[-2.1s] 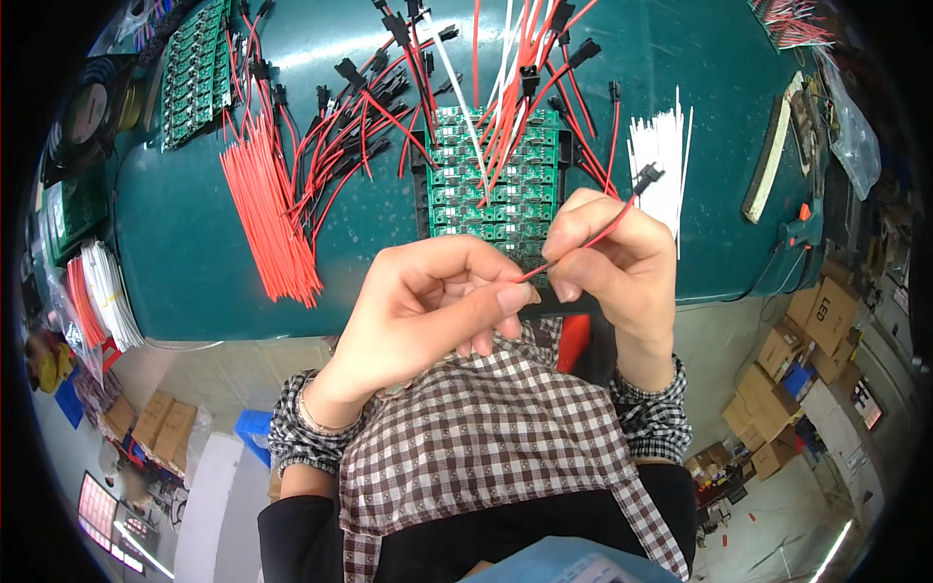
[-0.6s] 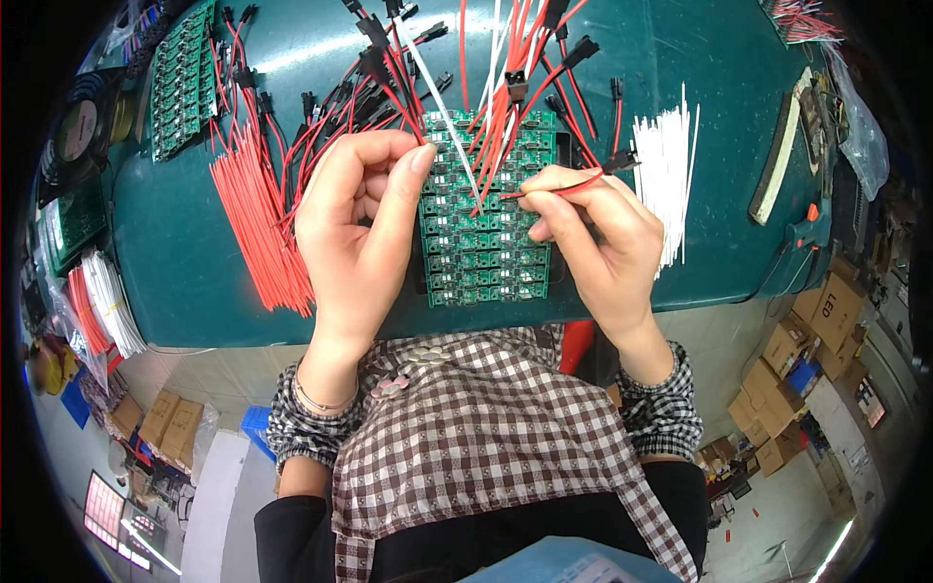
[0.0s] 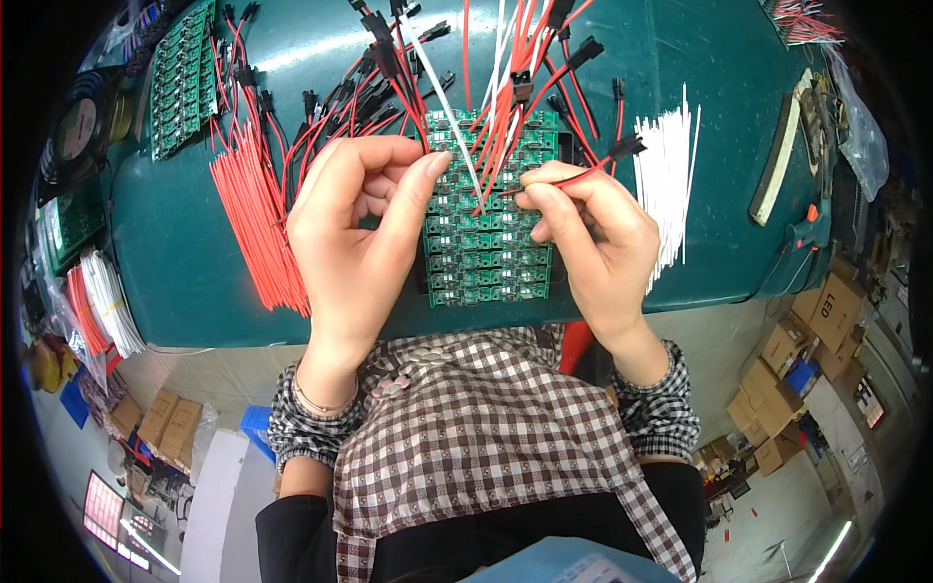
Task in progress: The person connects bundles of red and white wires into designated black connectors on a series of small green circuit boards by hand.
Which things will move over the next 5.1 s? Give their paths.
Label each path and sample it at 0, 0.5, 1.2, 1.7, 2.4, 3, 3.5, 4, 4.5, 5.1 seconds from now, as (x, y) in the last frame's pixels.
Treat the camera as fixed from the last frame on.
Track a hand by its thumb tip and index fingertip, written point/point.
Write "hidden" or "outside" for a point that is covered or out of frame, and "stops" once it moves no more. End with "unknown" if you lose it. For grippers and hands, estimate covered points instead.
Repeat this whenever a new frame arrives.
red-black wire with black connector: (571, 179) (567, 190) (573, 208) (521, 133) (512, 131) stops
red-black wire with black connector: hidden hidden hidden hidden hidden (287, 25) (322, 198) (355, 208) (362, 206) (378, 224)
red-black wire with black connector: hidden hidden hidden hidden (611, 65) (599, 193) (589, 212) (587, 204) stops
left hand: (432, 165)/(414, 155) (431, 173)/(411, 157) (427, 199)/(412, 172) (436, 208)/(405, 174) (357, 80)/(342, 83) (282, 48)/(275, 48) (350, 221)/(353, 198) (406, 213)/(401, 201) (402, 206)/(403, 192) (414, 214)/(411, 193)
right hand: (540, 192)/(531, 182) (535, 198)/(542, 191) (536, 204)/(545, 202) (520, 185)/(524, 177) (622, 59)/(623, 65) (590, 199)/(582, 183) (557, 211)/(561, 196) (566, 204)/(560, 197) stops

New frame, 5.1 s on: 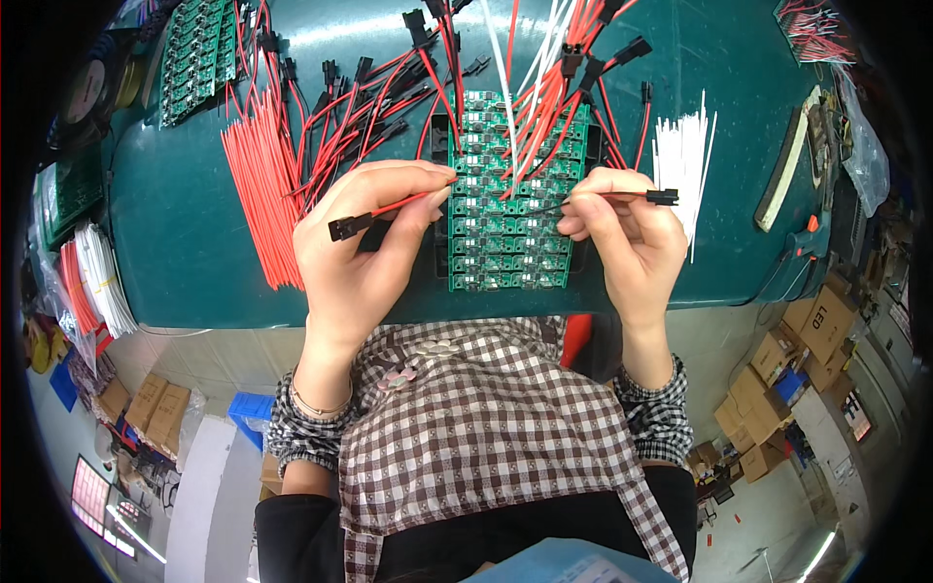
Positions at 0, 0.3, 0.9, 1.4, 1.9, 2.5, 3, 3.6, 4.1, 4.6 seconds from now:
red-black wire with black connector: (394, 207) (398, 207) (415, 198) (432, 119) stops
red-black wire with black connector: (609, 195) (609, 195) (609, 195) (615, 214) (613, 211) (575, 194) (556, 156) stops
red-black wire with black connector: hidden hidden hidden hidden hidden hidden hidden hidden (250, 107) (444, 232)
red-black wire with black connector: (644, 127) (644, 127) (644, 127) (644, 127) (644, 127) (644, 127) (644, 127) (658, 111) (745, 229) (520, 275)
left hand: (432, 199)/(433, 176) (431, 199)/(433, 179) (442, 192)/(441, 179) (454, 170)/(434, 164) (439, 197)/(421, 178) (443, 201)/(428, 184) (351, 147)/(331, 130) (319, 60)/(306, 70) (175, 124)/(193, 91) (411, 243)/(401, 200)

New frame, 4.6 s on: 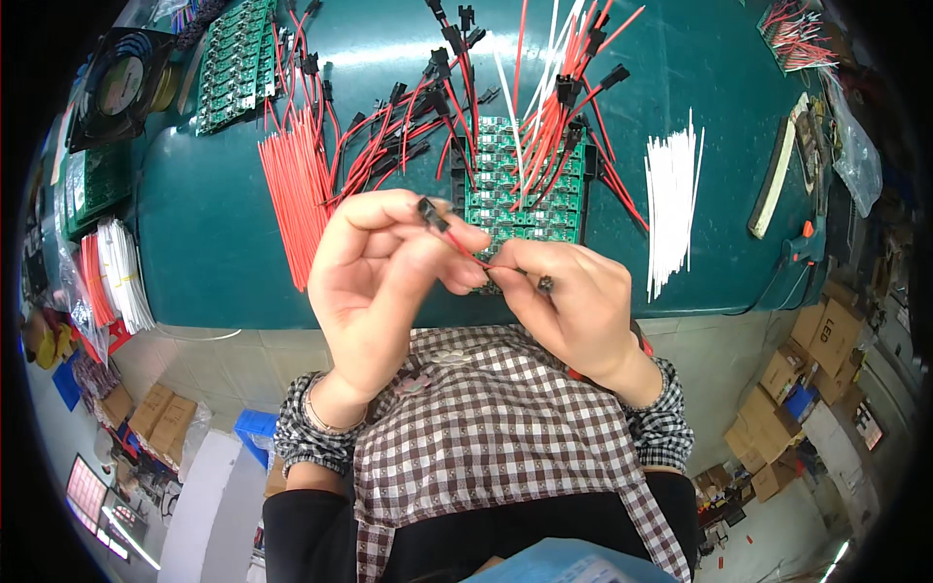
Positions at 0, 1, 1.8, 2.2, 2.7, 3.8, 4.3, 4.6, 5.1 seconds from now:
red-black wire with black connector: (458, 243) (418, 210) (448, 222) (440, 205) (454, 154) (441, 159) stops
red-black wire with black connector: (525, 274) (578, 254) (576, 255) (575, 254) (576, 256) hidden hidden hidden hidden
bunch of red wires: hidden hidden hidden hidden hidden hidden (284, 210) (254, 223) (246, 263)
bunch of white wires: hidden hidden hidden hidden hidden hidden (693, 176) (705, 191) (779, 226)
left hand: (431, 245)/(423, 208) (445, 222)/(441, 207) (453, 226)/(453, 210) (451, 221)/(446, 215) (468, 211)/(455, 205) (277, 200)/(263, 210) (285, 205)/(278, 219) (256, 214)/(258, 219) (248, 252)/(245, 216)
right hand: (497, 279)/(509, 255) (534, 245)/(531, 226) (522, 253)/(535, 236) (522, 253)/(538, 245) (524, 253)/(534, 243) (674, 209)/(682, 216) (686, 195)/(680, 204) (697, 199)/(690, 199) (759, 206)/(765, 196)

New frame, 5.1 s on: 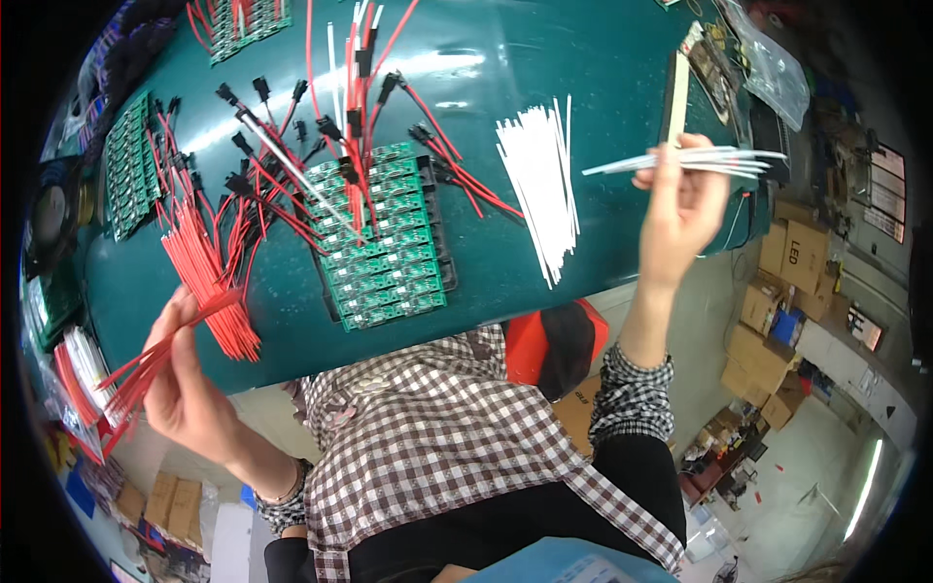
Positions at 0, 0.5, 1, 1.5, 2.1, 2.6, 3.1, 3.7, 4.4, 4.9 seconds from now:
bunch of red wires: (172, 344) (204, 294) (329, 223) (331, 218) (328, 148) (320, 137) (318, 131) (322, 125) (343, 136) (331, 134)
bunch of white wires: (685, 160) (668, 166) (522, 98) (495, 112) (433, 98) (430, 102) (431, 104) (432, 105) (473, 116) (467, 118)
single white wire: hidden hidden (514, 101) (488, 117) (378, 87) stops
left hand: (171, 334)/(162, 303) (227, 282)/(219, 257) (372, 251)/(361, 231) (381, 262)/(370, 232) (372, 189)/(357, 164) (360, 177)/(347, 158) (358, 174)/(346, 161) (360, 171)/(347, 160) (373, 206)/(354, 188) (367, 194)/(352, 181)
right hand: (656, 146)/(660, 134) (636, 157)/(638, 146) (464, 134)/(460, 120) (436, 150)/(433, 134) (432, 146)/(427, 105) (421, 145)/(420, 117) (421, 149)/(420, 120) (420, 147)/(420, 119) (426, 154)/(434, 137) (425, 156)/(436, 139)

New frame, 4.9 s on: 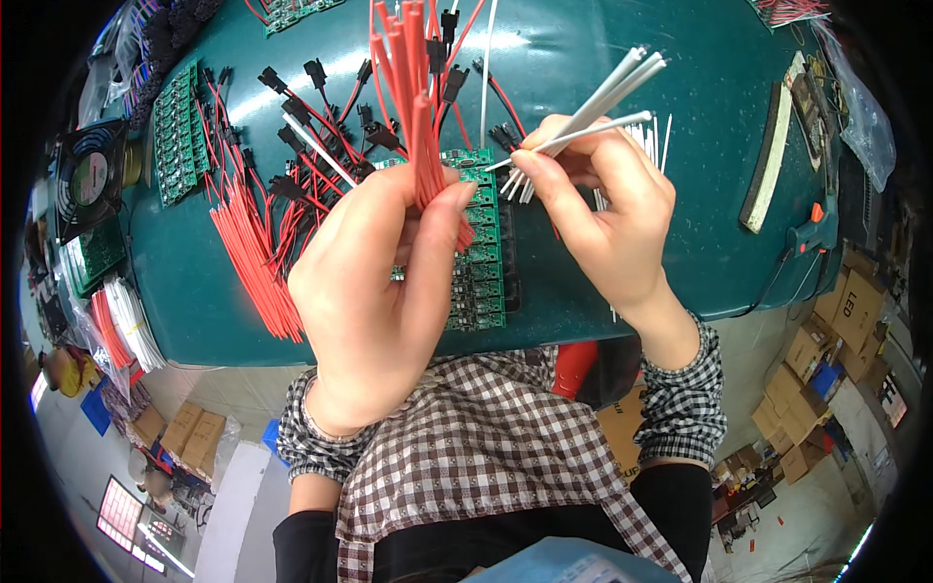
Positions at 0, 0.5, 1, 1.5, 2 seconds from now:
bunch of red wires: (421, 124) (427, 120) (436, 105) stops
bunch of white wires: (576, 127) (571, 121) (546, 101) (548, 99) hidden
single white wire: (571, 137) (567, 131) (549, 81) stops
left hand: (458, 198)/(442, 182) (451, 182)/(441, 170) stops
right hand: (524, 160)/(539, 144) (522, 160)/(535, 144) (519, 158)/(530, 120) (518, 156)/(525, 122) unknown

